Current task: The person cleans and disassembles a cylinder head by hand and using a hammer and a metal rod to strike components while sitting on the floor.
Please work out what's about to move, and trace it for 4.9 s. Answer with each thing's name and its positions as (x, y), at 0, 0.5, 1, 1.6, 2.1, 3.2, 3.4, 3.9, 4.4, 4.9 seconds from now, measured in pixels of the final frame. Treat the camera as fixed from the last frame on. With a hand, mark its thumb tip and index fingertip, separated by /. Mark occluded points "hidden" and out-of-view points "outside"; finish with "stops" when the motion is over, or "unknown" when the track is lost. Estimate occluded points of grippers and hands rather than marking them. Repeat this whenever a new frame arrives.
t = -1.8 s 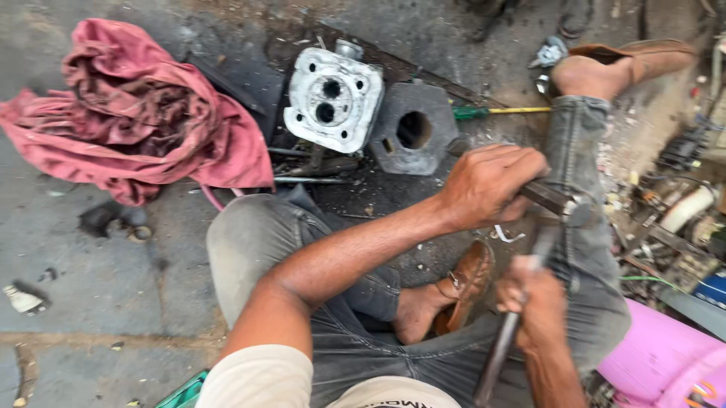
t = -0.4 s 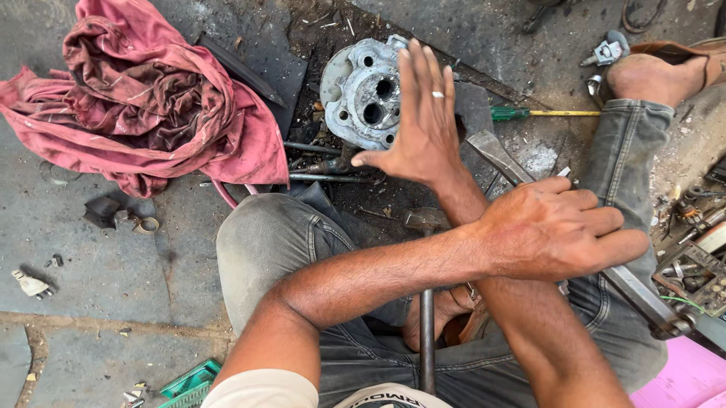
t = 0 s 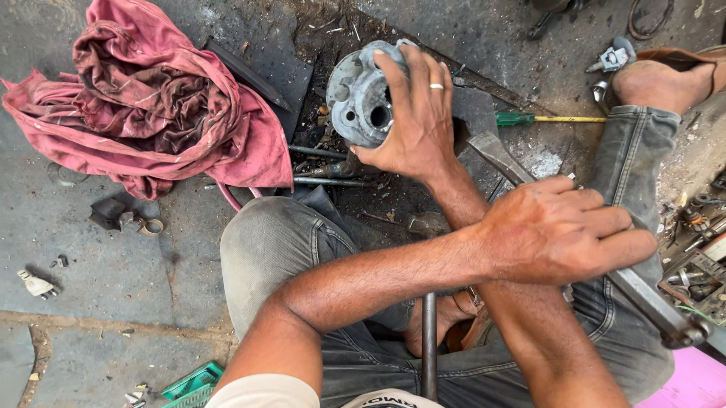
finned metal cylinder head: (374, 96) (477, 113) (463, 140) (473, 156) stops
steel chisel rod: (581, 236) (591, 262) (582, 246) (558, 234) (577, 251) (486, 121) (479, 139) (493, 182) (546, 196) (558, 165)
metal-handled hammer: (429, 312) (429, 312) (429, 312) (429, 312) (423, 307) (421, 293) (418, 295) (444, 312) outside outside
left hand: (625, 244)/(641, 242) (636, 275)/(654, 274) (623, 258)/(625, 256) (569, 257)/(590, 244) (592, 262)/(576, 244) (531, 137)/(502, 148) (527, 151)/(494, 163) (548, 189)/(513, 194) (568, 206)/(567, 201) (573, 185)/(601, 176)
right hand: (357, 146)/(386, 53) (434, 164)/(535, 90) (421, 190)/(499, 109) (425, 287)/(450, 257) (402, 294)/(421, 276) (397, 288)/(415, 277) (395, 288)/(415, 279) (427, 279)/(428, 282) outside (596, 392)/(630, 379)

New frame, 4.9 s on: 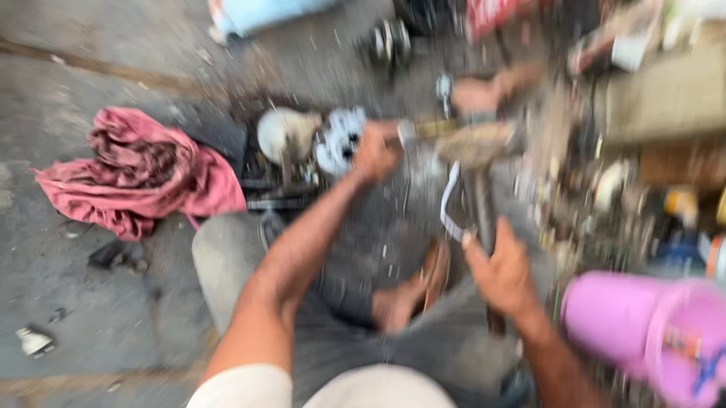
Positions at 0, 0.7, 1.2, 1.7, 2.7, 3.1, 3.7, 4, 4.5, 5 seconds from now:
finned metal cylinder head: (340, 142) (340, 142) (340, 142) (340, 142) (340, 142) (340, 142) (340, 142) (340, 142) (354, 141) (357, 144)
steel chisel rod: (391, 136) (373, 142) (387, 164) (398, 159) (380, 120) (395, 141) (382, 130) (324, 112) (321, 127) (332, 135)
metal-handled hammer: (484, 215) (503, 234) (458, 217) (680, 277) (450, 268) (594, 226) (466, 220) (419, 271) (385, 281) (384, 279)
left hand: (405, 144)/(413, 133) (401, 133)/(391, 152) (411, 152)/(411, 160) (420, 148)/(419, 156) (404, 110)/(386, 132) (418, 128)/(414, 142) (409, 126)/(401, 131) (347, 107)/(337, 121) (350, 143)/(320, 114) (353, 153)/(331, 117)
right hand: (469, 241)/(487, 228) (504, 237)/(487, 235) (452, 226)/(451, 229) (542, 211)/(533, 207) (457, 249)/(439, 265) (590, 213)/(560, 210) (478, 217)/(453, 234) (403, 252)/(411, 265) (366, 270)/(376, 279) (368, 267)/(376, 277)

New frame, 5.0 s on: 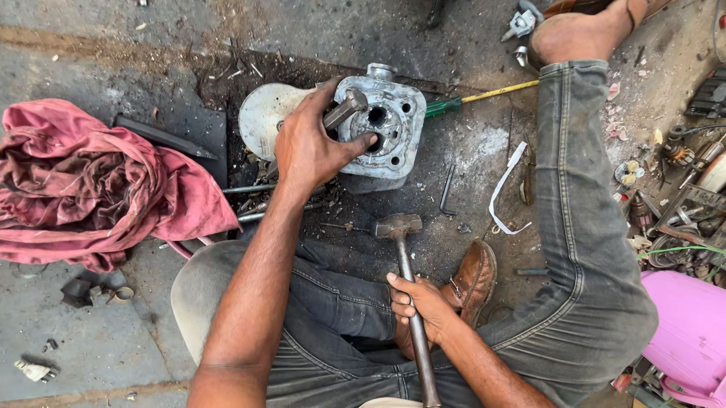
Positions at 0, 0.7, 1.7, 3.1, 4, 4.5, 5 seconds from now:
finned metal cylinder head: (378, 125) (374, 127) (370, 132) (363, 133) (336, 111) (357, 132) (377, 133)
steel chisel rod: (338, 113) (339, 117) (336, 108) (329, 101) (310, 77) (317, 104) (319, 108)
metal-handled hammer: (411, 300) (407, 301) (455, 203) (680, 330) (492, 272) (439, 256) (414, 257)
left hand: (371, 143)/(334, 79) (375, 148)/(337, 82) (365, 130)/(335, 82) (362, 132)/(332, 89) (343, 105)/(308, 63) (351, 130)/(318, 85) (361, 134)/(327, 93)
right hand: (391, 276)/(401, 286) (389, 275)/(397, 283) (464, 210)/(463, 221) (652, 267)/(605, 254) (447, 207)/(460, 193) (435, 231)/(438, 249) (395, 250)/(400, 261)

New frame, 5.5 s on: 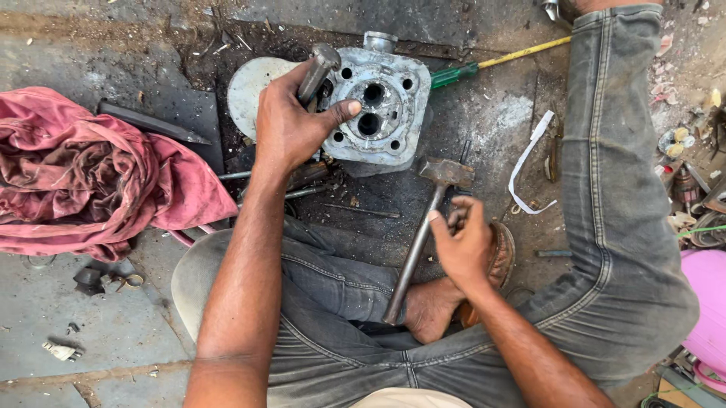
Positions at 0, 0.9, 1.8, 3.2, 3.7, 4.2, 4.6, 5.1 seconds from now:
finned metal cylinder head: (374, 104) (374, 107) (374, 105) (381, 124) (398, 133) (386, 105) (358, 70) (347, 59)
steel chisel rod: (312, 79) (311, 85) (317, 82) (325, 94) (312, 94) (320, 89) (311, 79) (263, 54)
left hand: (361, 111)/(326, 65) (353, 99)/(330, 67) (356, 98)/(325, 61) (363, 140)/(361, 80) (362, 126)/(348, 71) (364, 160)/(348, 80) (364, 128)/(332, 96) (323, 76)/(308, 55)
right hand: (429, 218)/(450, 206) (402, 192)/(413, 164) (401, 200)/(412, 161) (417, 171)/(420, 157) (442, 160)/(452, 155) (435, 148)/(458, 125) (428, 159)/(449, 117) (429, 198)/(440, 161)

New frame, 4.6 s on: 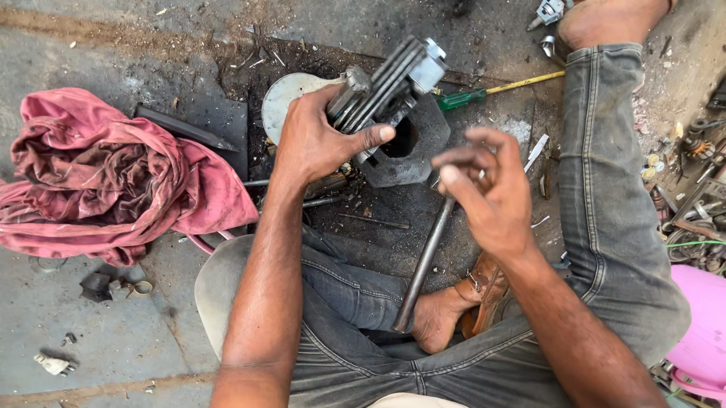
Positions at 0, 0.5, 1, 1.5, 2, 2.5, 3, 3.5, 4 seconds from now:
finned metal cylinder head: (388, 91) (383, 79) (380, 103) (385, 106) (383, 104) (392, 126) (392, 133) (396, 135) (402, 123)
steel chisel rod: (344, 96) (305, 72) (306, 85) (322, 88) (313, 85) (329, 93) (323, 101) (317, 138) (318, 132)
left hand: (392, 142)/(359, 113) (361, 94)/(342, 75) (345, 81)/(325, 115) (358, 87)/(336, 114) (352, 86)/(331, 104) (363, 103)/(344, 119) (354, 104)/(337, 108) (352, 140)/(343, 127) (349, 138)/(344, 111)
right hand: (452, 172)/(471, 136) (444, 210)/(453, 176) (436, 211)/(442, 181) (432, 212)/(438, 184) (431, 213)/(435, 186) (431, 214)/(436, 186) (427, 217)/(432, 190) (414, 191)/(428, 188) (452, 143)/(461, 123)

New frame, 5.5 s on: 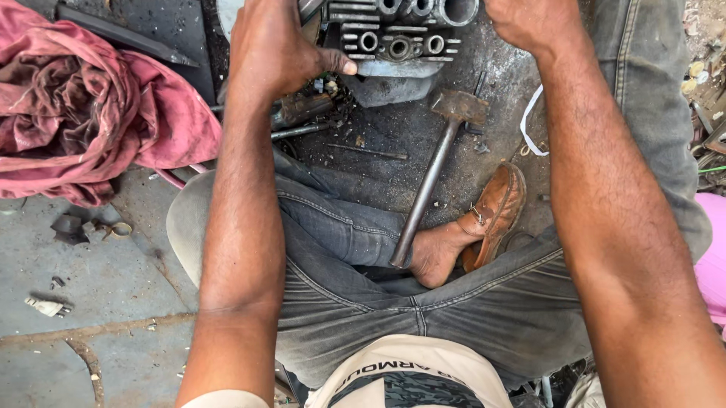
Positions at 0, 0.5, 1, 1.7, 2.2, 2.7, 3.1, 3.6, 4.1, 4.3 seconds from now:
finned metal cylinder head: (399, 25) (400, 32) (391, 54) stops
steel chisel rod: (307, 9) (313, 13) (242, 28) (147, 49) stops
pink rag: (85, 104) (85, 104) (85, 104) (31, 116) (84, 128) (29, 130) (191, 176) (339, 179) (465, 165) (559, 228)
left hand: (351, 73)/outside (348, 74)/outside outside (159, 60)/(92, 4) (55, 108)/(37, 121) outside (74, 231)/(129, 199) (307, 200)/(337, 154) (531, 252)/(527, 195) (593, 272)/(620, 236)

